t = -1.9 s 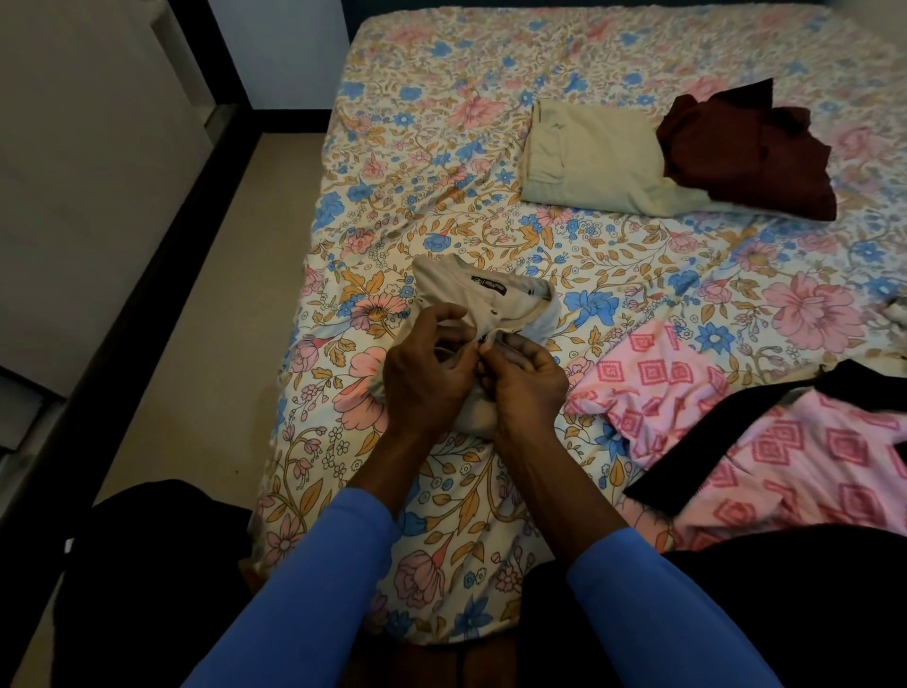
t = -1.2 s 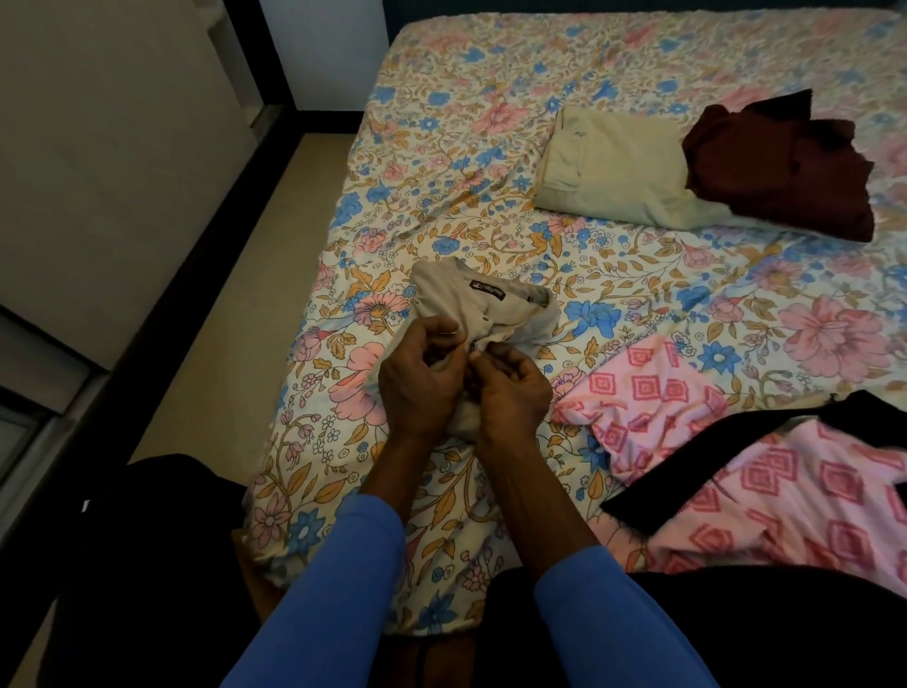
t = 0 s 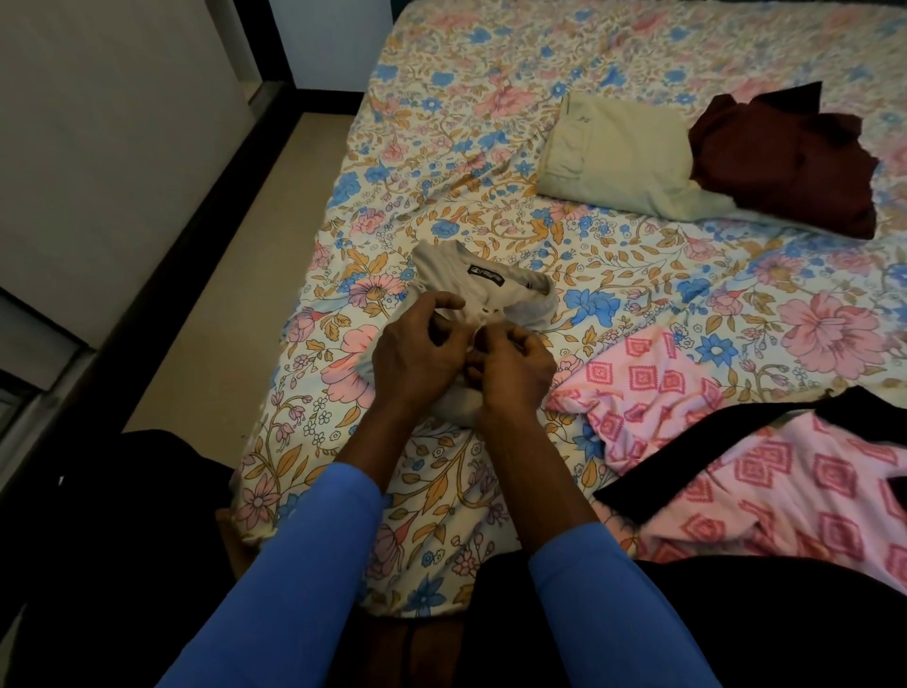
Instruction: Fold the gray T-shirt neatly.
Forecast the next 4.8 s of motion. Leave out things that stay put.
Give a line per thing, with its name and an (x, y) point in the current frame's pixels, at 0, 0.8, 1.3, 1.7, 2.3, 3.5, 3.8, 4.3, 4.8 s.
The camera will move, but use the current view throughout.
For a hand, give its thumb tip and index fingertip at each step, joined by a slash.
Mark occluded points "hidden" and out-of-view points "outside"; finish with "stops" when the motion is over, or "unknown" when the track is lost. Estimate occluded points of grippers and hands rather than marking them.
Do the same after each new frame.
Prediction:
gray buttoned T-shirt: (471, 316) (471, 312) (466, 312) (465, 313) (465, 316) (444, 324) (442, 330) (456, 171) (473, 149)
left hand: (470, 312)/(460, 306) (480, 317)/(474, 310) (474, 316)/(468, 313) (480, 323)/(475, 321) (481, 329)/(478, 327) (401, 284)/(379, 298) (420, 290)/(395, 319) (427, 156)/(421, 147) (444, 187)/(429, 168)
right hand: (495, 319)/(494, 326) (489, 327)/(492, 324) (486, 327)/(488, 327) (482, 332)/(487, 329) (483, 338)/(486, 337) (439, 342)/(502, 305) (461, 335)/(514, 327) (480, 174)/(495, 144) (493, 186)/(521, 169)

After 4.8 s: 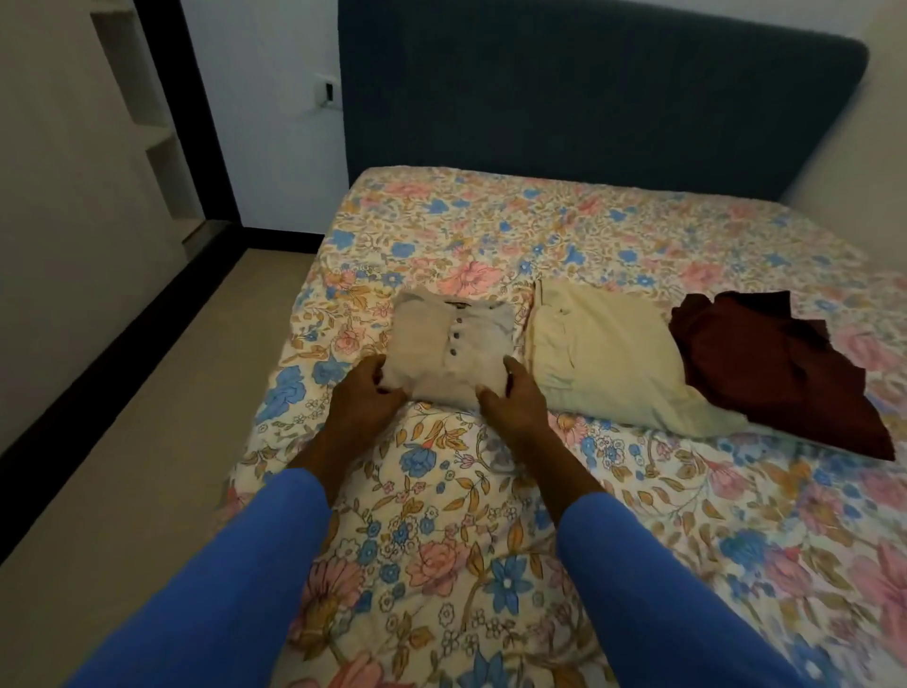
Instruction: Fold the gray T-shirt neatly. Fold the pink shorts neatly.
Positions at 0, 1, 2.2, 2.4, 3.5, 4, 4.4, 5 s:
left hand: (413, 393)/(393, 365) outside/(576, 600) (370, 578)/(362, 576) (336, 627)/(334, 620) outside/(325, 674) outside (282, 584)/(247, 436) unknown
right hand: (473, 390)/(501, 365) outside outside outside/(593, 616) outside outside unknown

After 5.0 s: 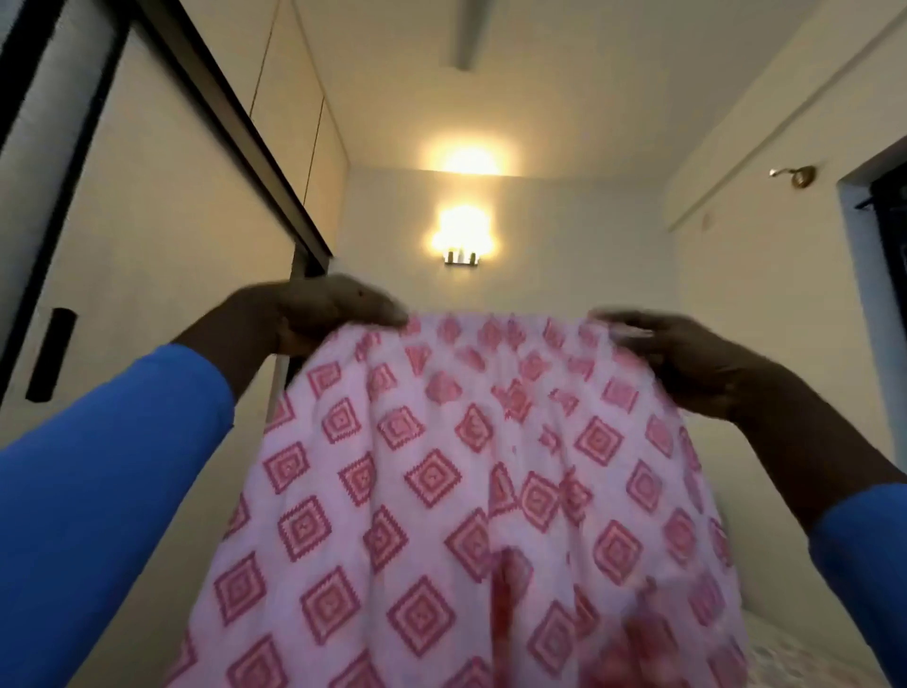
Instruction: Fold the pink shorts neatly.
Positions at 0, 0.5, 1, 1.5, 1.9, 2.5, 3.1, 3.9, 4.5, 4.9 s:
pink diamond-patterned shorts: (475, 518) outside outside outside outside (471, 525) (454, 544) outside outside outside
left hand: (401, 339)/(390, 354) (476, 685)/outside outside outside outside (473, 319)/(460, 325) (457, 323)/(450, 340) (479, 686)/outside outside outside
right hand: (609, 356)/(590, 352) outside outside outside outside (557, 343)/(574, 326) (546, 331)/(564, 314) (530, 681)/(538, 680) outside outside

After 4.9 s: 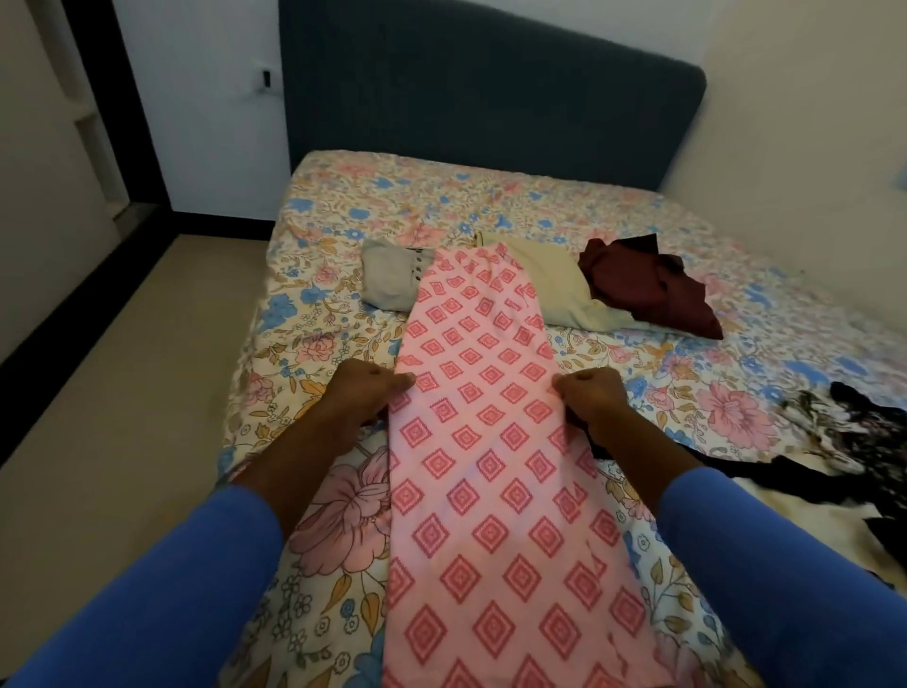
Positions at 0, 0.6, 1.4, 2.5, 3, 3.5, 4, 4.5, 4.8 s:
pink diamond-patterned shorts: (489, 468) (496, 459) (487, 456) (554, 96) (481, 423) (459, 390) (478, 423) (464, 427) (444, 430)
left hand: (413, 382)/(406, 391) (418, 362)/(399, 350) (425, 345)/(400, 356) outside (431, 239)/(402, 229) (422, 256)/(425, 240) (390, 406)/(387, 389) (424, 329)/(388, 362) (396, 350)/(369, 373)
right hand: (554, 380)/(557, 394) (566, 383)/(565, 391) (542, 359)/(555, 382) outside (592, 266)/(580, 257) (537, 299)/(545, 295) (592, 422)/(582, 424) (528, 390)/(537, 372) (493, 440)/(504, 382)

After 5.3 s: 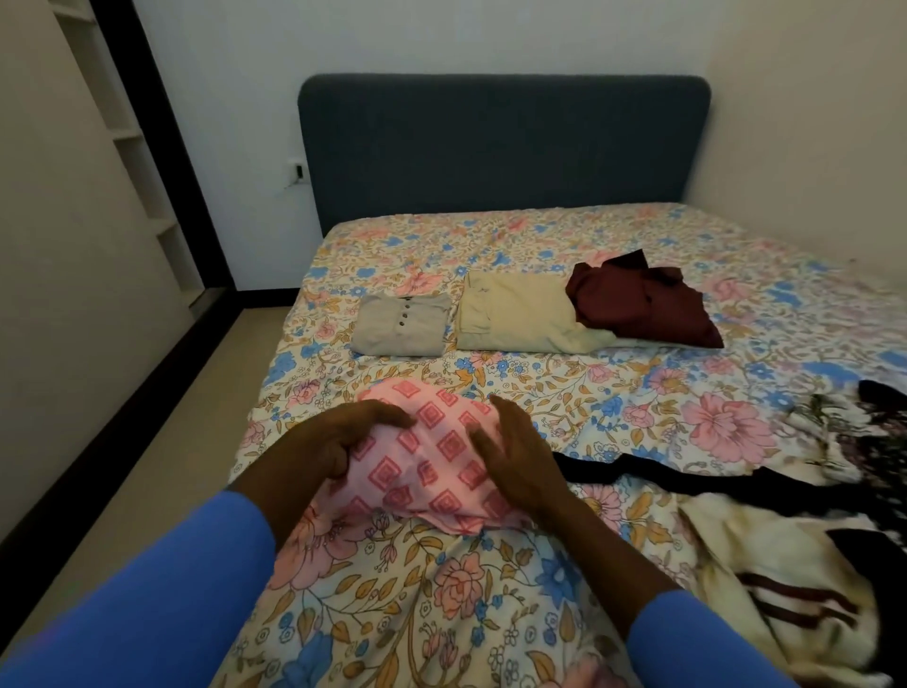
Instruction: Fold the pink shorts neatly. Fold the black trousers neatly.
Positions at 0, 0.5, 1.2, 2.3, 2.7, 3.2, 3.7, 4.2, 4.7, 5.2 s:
pink diamond-patterned shorts: (425, 454) (528, 255) (537, 302) stops
black trousers: (879, 589) (879, 589) (879, 589) (879, 589) (784, 589) (791, 568) (751, 524) (700, 399) outside hidden
long black fabric strap: (723, 485) (723, 485) (723, 485) (347, 282) (392, 386) (396, 416) (429, 432) (429, 432) hidden hidden
left hand: (417, 425)/(410, 424) (516, 219)/(516, 226) (543, 395)/(521, 368) (475, 412)/(478, 386) (418, 354)/(429, 356) (461, 426)/(439, 398) (576, 365)/(594, 342) (379, 182)/(396, 159) unknown
right hand: (476, 420)/(498, 397) (560, 401)/(575, 373) (561, 410)/(574, 385) (352, 251)/(357, 260) (587, 485)/(605, 433) (596, 440)/(629, 400) (576, 361)/(578, 338) (633, 284)/(638, 244) unknown

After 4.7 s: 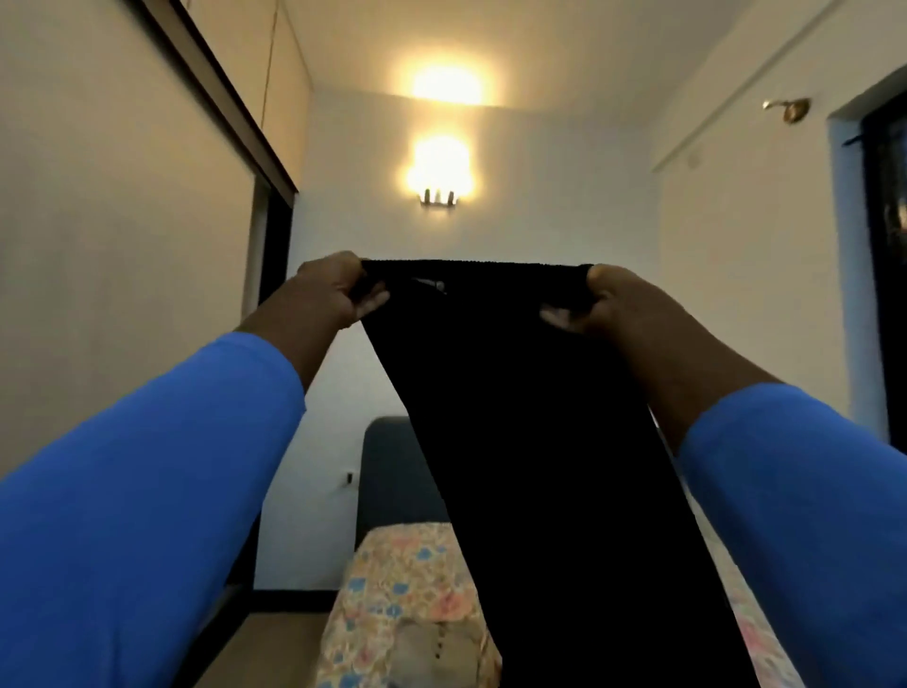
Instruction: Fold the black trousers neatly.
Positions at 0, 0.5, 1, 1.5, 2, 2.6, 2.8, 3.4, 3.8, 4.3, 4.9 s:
black trousers: (560, 475) (461, 347) (456, 443) (461, 566) (477, 578) outside outside outside outside outside outside
left hand: (372, 276)/(380, 271) (301, 95)/(311, 95) (352, 252)/(381, 263) (394, 419)/(351, 425) (401, 440)/(396, 445) (486, 649)/(483, 654) outside outside outside (537, 588)/(527, 574) outside
right hand: (570, 286)/(554, 282) (606, 135)/(605, 133) (615, 276)/(575, 275) (569, 414)/(616, 428) (575, 455)/(564, 461) (571, 676)/outside outside outside (601, 675)/(588, 684) (570, 568)/(569, 554) (529, 488)/(565, 540)

